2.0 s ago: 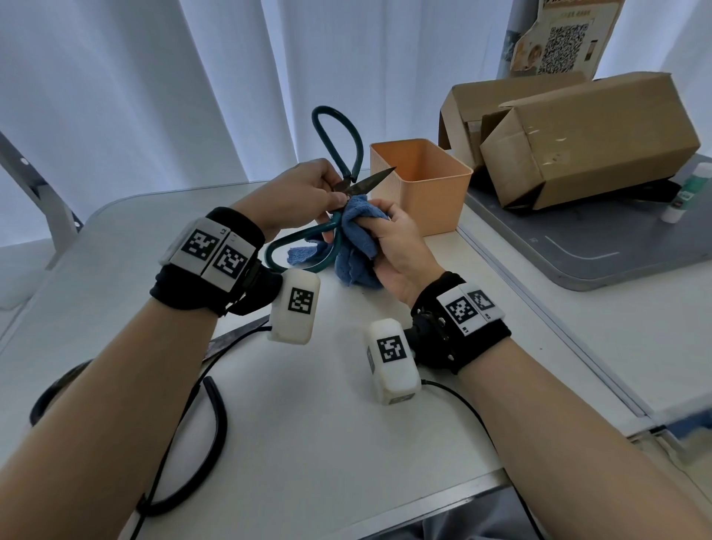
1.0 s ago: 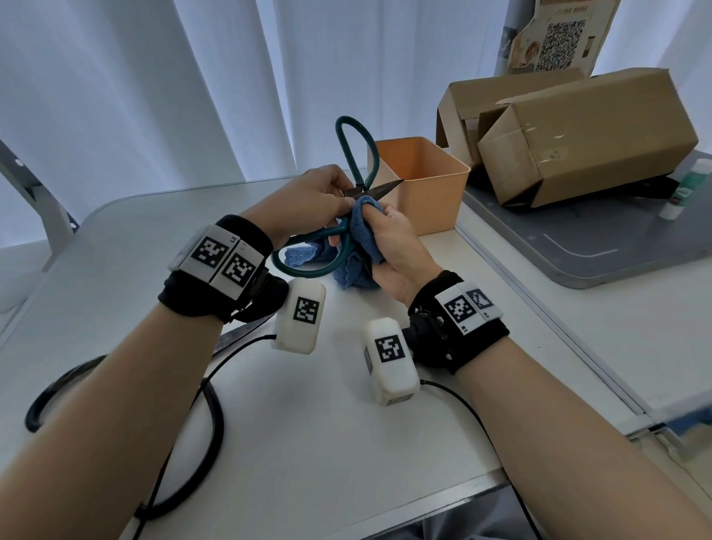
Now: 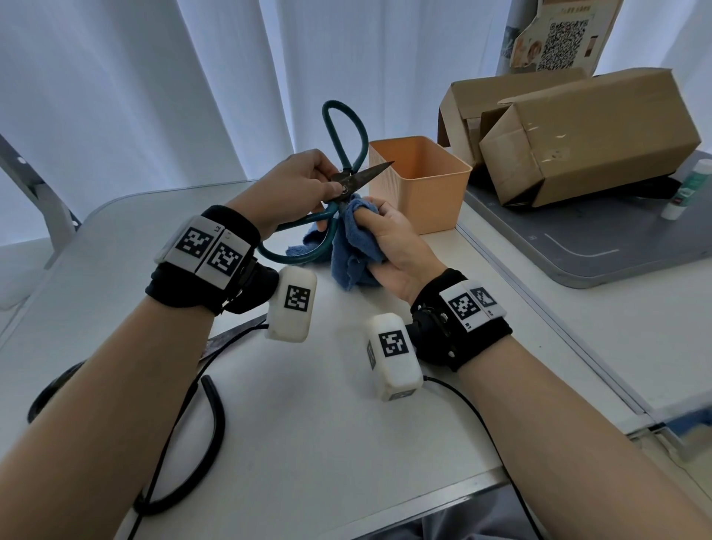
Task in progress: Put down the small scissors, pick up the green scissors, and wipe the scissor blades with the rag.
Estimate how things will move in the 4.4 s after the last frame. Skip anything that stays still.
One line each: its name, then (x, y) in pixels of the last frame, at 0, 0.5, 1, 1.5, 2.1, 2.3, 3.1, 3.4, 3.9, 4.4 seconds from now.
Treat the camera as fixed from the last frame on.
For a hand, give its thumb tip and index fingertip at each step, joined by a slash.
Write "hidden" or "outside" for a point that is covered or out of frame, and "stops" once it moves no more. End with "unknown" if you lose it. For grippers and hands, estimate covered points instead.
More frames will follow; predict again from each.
green-handled scissors: (346, 184) (332, 174) (322, 168) (304, 159) (333, 174) (334, 175) (349, 185) (346, 180) (334, 172) (278, 141)
left hand: (338, 184)/(339, 180) (323, 173)/(324, 172) (311, 167)/(313, 165) (297, 155)/(297, 153) (325, 175)/(325, 173) (326, 176)/(328, 174) (344, 187)/(342, 184) (341, 183)/(340, 178) (324, 172)/(324, 169) (271, 138)/(271, 132)
right hand: (350, 209)/(353, 205) (346, 207)/(342, 209) (340, 214)/(340, 207) (356, 204)/(356, 206) (366, 194)/(341, 198) (351, 203)/(331, 208) (346, 216)/(334, 209) (348, 212)/(334, 201) (341, 218)/(336, 204) (337, 234)/(331, 220)

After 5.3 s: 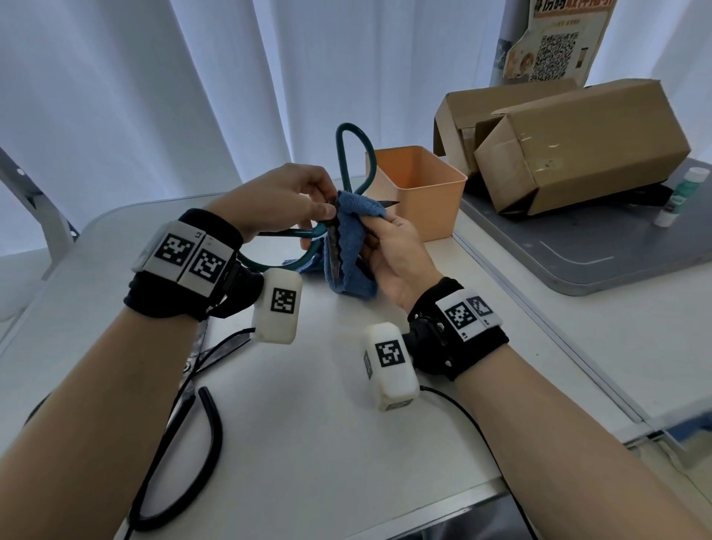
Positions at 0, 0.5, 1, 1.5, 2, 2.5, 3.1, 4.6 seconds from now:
green-handled scissors: (336, 209) (335, 212) (333, 214) (340, 212) (337, 211) (332, 213) (310, 208) (306, 211)
left hand: (332, 210)/(333, 206) (332, 210)/(334, 209) (333, 213)/(335, 211) (337, 211)/(337, 210) (333, 213)/(333, 211) (325, 213)/(327, 210) (303, 209)/(307, 208) (300, 209)/(304, 207)
right hand: (359, 213)/(352, 206) (361, 211)/(357, 204) (360, 212)/(355, 207) (367, 202)/(357, 204) (367, 210)/(368, 200) (371, 213)/(374, 198) (387, 216)/(388, 204) (367, 209)/(382, 206)

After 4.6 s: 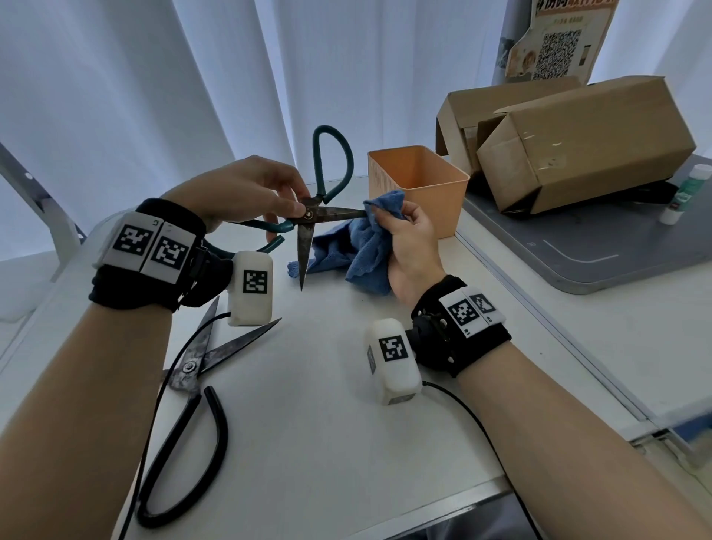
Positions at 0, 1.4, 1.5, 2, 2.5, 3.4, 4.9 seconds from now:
green-handled scissors: (309, 212) (313, 184) (312, 184) (294, 175) (296, 178) (298, 176) (332, 199)
blue rag: (362, 245) (345, 253) (345, 253) (342, 255) (344, 255) (346, 252) (343, 260)
left hand: (304, 210)/(308, 208) (307, 181)/(308, 181) (305, 182)/(307, 181) (290, 173)/(292, 174) (292, 174)/(293, 176) (292, 172)/(294, 174) (327, 193)/(328, 193)
right hand: (370, 209)/(385, 206) (331, 227)/(344, 214) (332, 228)/(344, 214) (330, 228)/(343, 215) (333, 227)/(341, 214) (338, 222)/(346, 212) (338, 219)/(331, 222)

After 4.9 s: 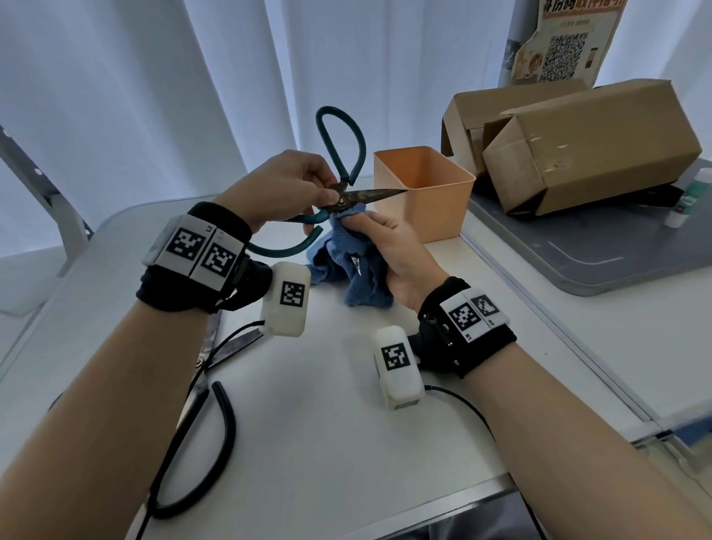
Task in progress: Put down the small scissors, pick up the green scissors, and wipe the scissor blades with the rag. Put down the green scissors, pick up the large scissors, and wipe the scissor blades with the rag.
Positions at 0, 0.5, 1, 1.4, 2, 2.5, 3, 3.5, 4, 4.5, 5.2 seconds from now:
green-handled scissors: (339, 198) (330, 195) (345, 202) (336, 192) (267, 124) (310, 129) (361, 91) (410, 118) (446, 174) (426, 181) (440, 182)
blue rag: (350, 258) (345, 262) (344, 261) (345, 258) (341, 257) (343, 301) stops
left hand: (334, 192)/(336, 193) (326, 187)/(328, 183) (341, 198)/(342, 194) (330, 184)/(330, 181) (258, 119)/(257, 117) (306, 127)/(302, 126) (307, 109)/(294, 133) (403, 146)/(412, 168) (421, 164)/(431, 196) (399, 177)/(401, 199) (270, 299)/(265, 289)
right hand: (345, 218)/(338, 221) (340, 227)/(335, 228) (341, 223)/(337, 223) (339, 225)/(335, 220) (355, 227)/(354, 228) (343, 182)/(325, 194) (396, 136)/(395, 142) (449, 138)/(431, 146) (467, 151)/(443, 172) (441, 184)/(435, 180) (305, 267)/(308, 271)

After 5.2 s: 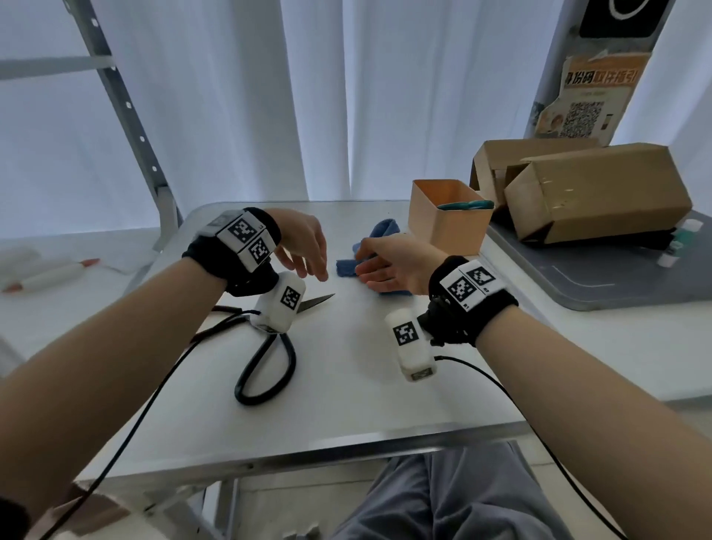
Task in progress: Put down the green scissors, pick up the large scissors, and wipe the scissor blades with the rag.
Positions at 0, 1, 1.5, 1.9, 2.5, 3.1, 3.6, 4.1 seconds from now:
blue rag: (376, 238) (376, 238) (376, 238) (376, 238) (376, 238) (406, 239) (365, 211) (368, 221)
large black-handled scissors: (267, 320) (268, 321) (326, 283) (358, 303) (361, 312) stops
left hand: (325, 278)/(321, 271) (290, 318)/(271, 307) (344, 281)/(323, 280) (372, 305)/(348, 299) (385, 286)/(350, 281) (385, 265)/(372, 259) (342, 187)/(334, 168) (384, 192)/(373, 188)
right hand: (356, 256)/(355, 262) (367, 246)/(368, 245) (351, 296)/(351, 298) (387, 324)/(384, 311) (410, 263)/(406, 258) (411, 243)/(405, 247) (387, 210)/(380, 203) (372, 210)/(376, 208)

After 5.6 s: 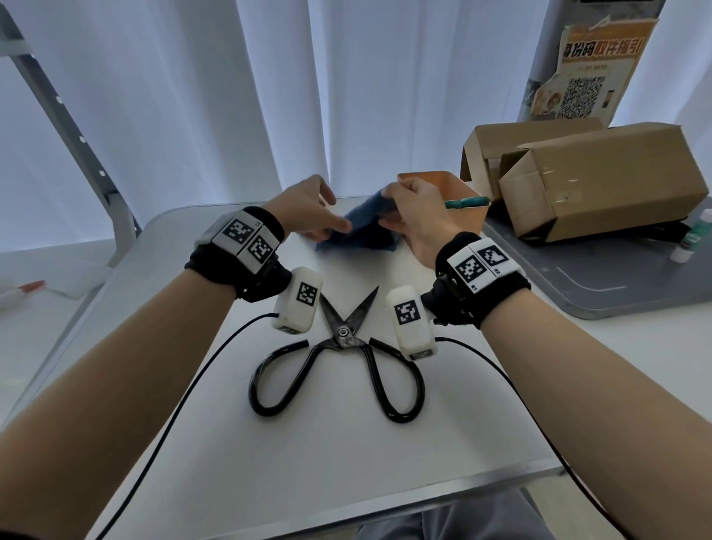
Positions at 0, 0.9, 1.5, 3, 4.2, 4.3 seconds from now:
blue rag: (366, 225) (351, 248) (376, 232) (359, 241) (342, 259) (341, 261)
large black-handled scissors: (344, 333) (342, 329) (325, 262) (346, 236) (355, 240) (356, 239)
left hand: (349, 229)/(333, 205) (327, 352)/(314, 339) (324, 270)/(307, 271) (344, 246)/(326, 255) (350, 251)/(340, 251) (351, 251)/(336, 253)
right hand: (383, 189)/(384, 191) (388, 236)/(395, 232) (420, 209)/(424, 209) (364, 233)/(356, 231) stops

